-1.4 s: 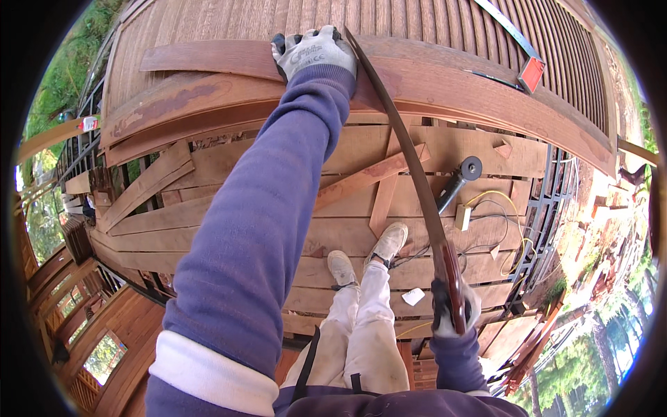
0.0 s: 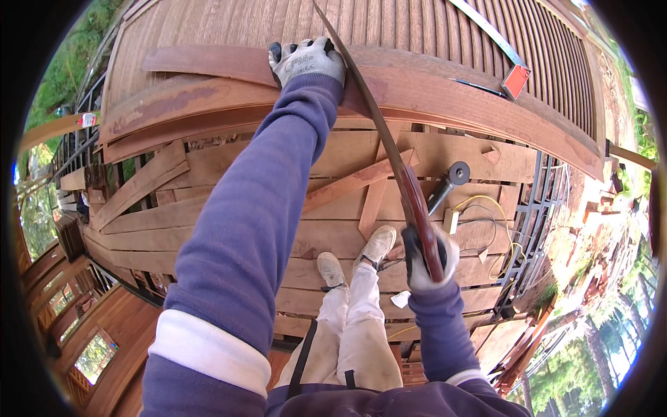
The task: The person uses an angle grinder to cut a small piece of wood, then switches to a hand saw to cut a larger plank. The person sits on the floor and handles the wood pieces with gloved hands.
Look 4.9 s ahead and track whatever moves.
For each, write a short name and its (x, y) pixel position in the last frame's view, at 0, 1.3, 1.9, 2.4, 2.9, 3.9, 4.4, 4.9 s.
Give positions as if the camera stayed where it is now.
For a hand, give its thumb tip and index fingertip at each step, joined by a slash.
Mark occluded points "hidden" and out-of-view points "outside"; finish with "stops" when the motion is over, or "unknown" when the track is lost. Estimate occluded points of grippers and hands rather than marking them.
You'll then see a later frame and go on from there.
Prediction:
hand saw with wooden handle: (394, 156) (402, 191) (393, 145) (378, 145) (370, 179) (358, 155) (353, 156) (368, 200)
wide reddish plank with diagonal cut: (255, 65) (250, 67) (254, 63) (261, 67) (254, 77) (243, 75) (255, 72) (250, 77)
left hand: (327, 46)/(323, 48) (327, 53)/(320, 51) (332, 50)/(325, 49) (329, 54)/(321, 53) (316, 66)/(306, 59) (293, 61)/(289, 63) (295, 55)/(294, 58) (302, 58)/(297, 60)
right hand: (411, 252)/(413, 245) (417, 280)/(418, 275) (412, 249)/(414, 242) (401, 252)/(407, 241) (403, 286)/(419, 276) (385, 265)/(398, 239) (379, 271)/(392, 246) (398, 298)/(415, 284)

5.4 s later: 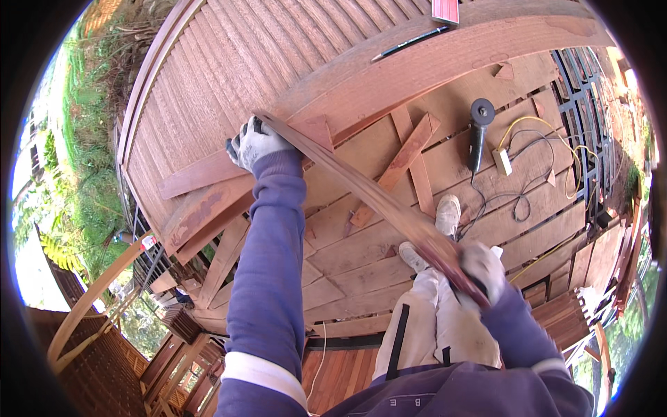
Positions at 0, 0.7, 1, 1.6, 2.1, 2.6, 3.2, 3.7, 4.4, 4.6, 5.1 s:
hand saw with wooden handle: (380, 200) (389, 217) (474, 287) (411, 333) (521, 346) (498, 303) (442, 159) (434, 166) stops
wide reddish plank with diagonal cut: (240, 160) (246, 147) (246, 136) (244, 135) (247, 124) (239, 135) (219, 105) (203, 79) (222, 87) (225, 78) (205, 146)
narrow plank with angled ends: (416, 169) (416, 169) (416, 169) (416, 169) (416, 169) (416, 169) (416, 169) (417, 149) (415, 105) (461, 88) (334, 143)
stained narrow reddish plank: (396, 170) (396, 170) (396, 170) (396, 170) (396, 170) (396, 170) (394, 171) (361, 180) (367, 201) stops
left hand: (268, 118)/(267, 120) (268, 115)/(272, 115) (276, 123)/(274, 111) (295, 134)/(273, 114) (300, 146)/(273, 108) (290, 162)/(264, 127) (395, 192)/(377, 172) (343, 204)/(335, 184) (286, 146)/(249, 108) (280, 138)/(245, 113) (241, 237)/(200, 244)
right hand: (443, 273)/(446, 258) (473, 307)/(481, 298) (507, 291)/(506, 290) (483, 285)/(483, 283) (535, 287)/(522, 288) (513, 336)/(520, 331) (460, 178)/(461, 163) (419, 177)/(429, 152) (424, 144)/(432, 121) (446, 139)/(461, 118) (384, 154)/(349, 129)

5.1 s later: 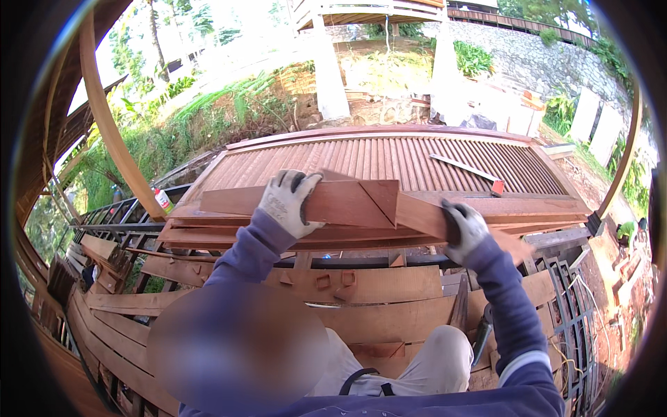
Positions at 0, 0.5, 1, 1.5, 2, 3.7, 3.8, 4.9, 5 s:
hand saw with wooden handle: (460, 308) (460, 308) (460, 308) (457, 324) (458, 321) (588, 281) (583, 263) (455, 243) (456, 241)
wide reddish plank with diagonal cut: (300, 201) (282, 200) (317, 191) (294, 184) (314, 200) (313, 206) (309, 205) (298, 249) (297, 249)
narrow plank with angled ends: (427, 217) (343, 217) (384, 206) (430, 202) stops
left hand: (315, 222)/(316, 174) (325, 223)/(311, 176) (369, 219)/(358, 171) (352, 211)/(356, 180) (381, 219)/(367, 189) (371, 182)/(362, 187) (373, 183)/(363, 187) (365, 202)/(357, 211) (364, 201)/(355, 209)
right hand: (448, 244)/(447, 201) (374, 216)/(372, 204) (404, 252)/(406, 234) (446, 372)/(454, 364) (442, 358)/(445, 353) (554, 358)/(552, 353) (554, 346)/(552, 340) (512, 293)/(514, 292) (508, 292)/(510, 288)

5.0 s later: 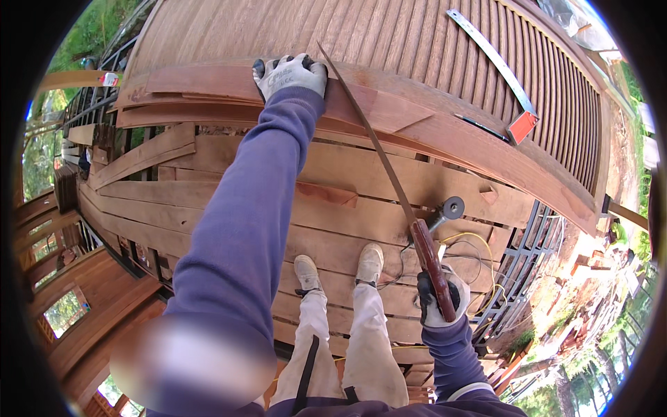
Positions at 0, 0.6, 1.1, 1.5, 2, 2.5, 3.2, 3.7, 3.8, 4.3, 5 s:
hand saw with wooden handle: (399, 192) (364, 137) (361, 141) (362, 161) (375, 192) (404, 204) (388, 158) (404, 193) (409, 201) (397, 170) (409, 197)
right hand: (416, 282)/(420, 281) (388, 245)/(398, 227) (388, 243)/(401, 229) (389, 265)/(406, 247) (404, 288)/(421, 274) (424, 291)/(425, 288) (411, 253)/(415, 251) (421, 279)/(425, 270) (426, 285)/(428, 278) (419, 256)/(420, 249) (425, 279)/(425, 275)

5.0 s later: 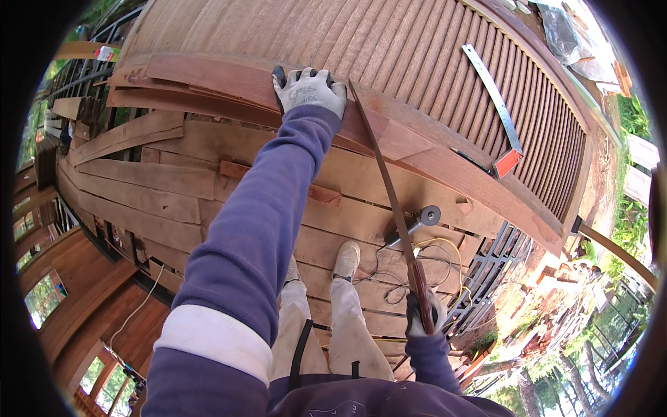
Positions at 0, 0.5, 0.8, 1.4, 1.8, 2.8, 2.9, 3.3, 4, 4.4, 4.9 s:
hand saw with wooden handle: (400, 217) (403, 219) (394, 208) (395, 195) (401, 203) (374, 164) (382, 208) (380, 208) (374, 167) (372, 159) (374, 194)
left hand: (336, 82)/(324, 80) (335, 82)/(324, 80) (335, 84)/(323, 82) (338, 76)/(326, 76) (341, 83)/(328, 82) (330, 82)/(317, 78) (326, 84)/(314, 78) (323, 80)/(314, 80) (325, 78)/(316, 77) (326, 78)/(316, 77) (316, 77)/(305, 79)
right hand: (408, 288)/(408, 285) (408, 292)/(412, 287) (405, 287)/(409, 280) (407, 270)/(408, 265) (408, 276)/(408, 260) (389, 254)/(397, 245) (397, 287)/(407, 280) (394, 289)/(404, 278) (393, 250)/(398, 242) (389, 254)/(398, 241) (390, 281)/(407, 269)

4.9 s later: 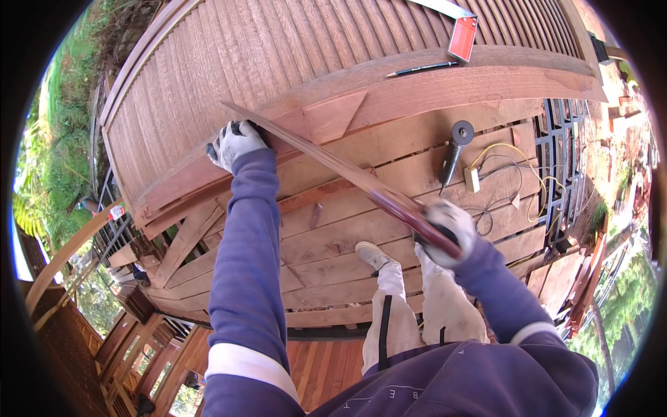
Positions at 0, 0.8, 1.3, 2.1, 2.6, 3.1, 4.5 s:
hand saw with wooden handle: (354, 175) (352, 165) (380, 189) (368, 170) (392, 191) (371, 187) (312, 26)
wide reddish plank with diagonal cut: (217, 163) (218, 163) (218, 163) (220, 162) (220, 162) (213, 162) (202, 171)
left hand: (243, 122)/(243, 127) (250, 122)/(246, 123) (244, 128)/(244, 130) (251, 117)/(247, 119) (247, 123)/(246, 124) (239, 126)/(242, 129) (281, 124)/(266, 118)
right hand: (425, 242)/(429, 225) (416, 234)/(414, 220) (435, 255)/(436, 240) (431, 234)/(427, 229) (449, 253)/(448, 249) (433, 249)/(435, 232) (364, 96)/(358, 73)

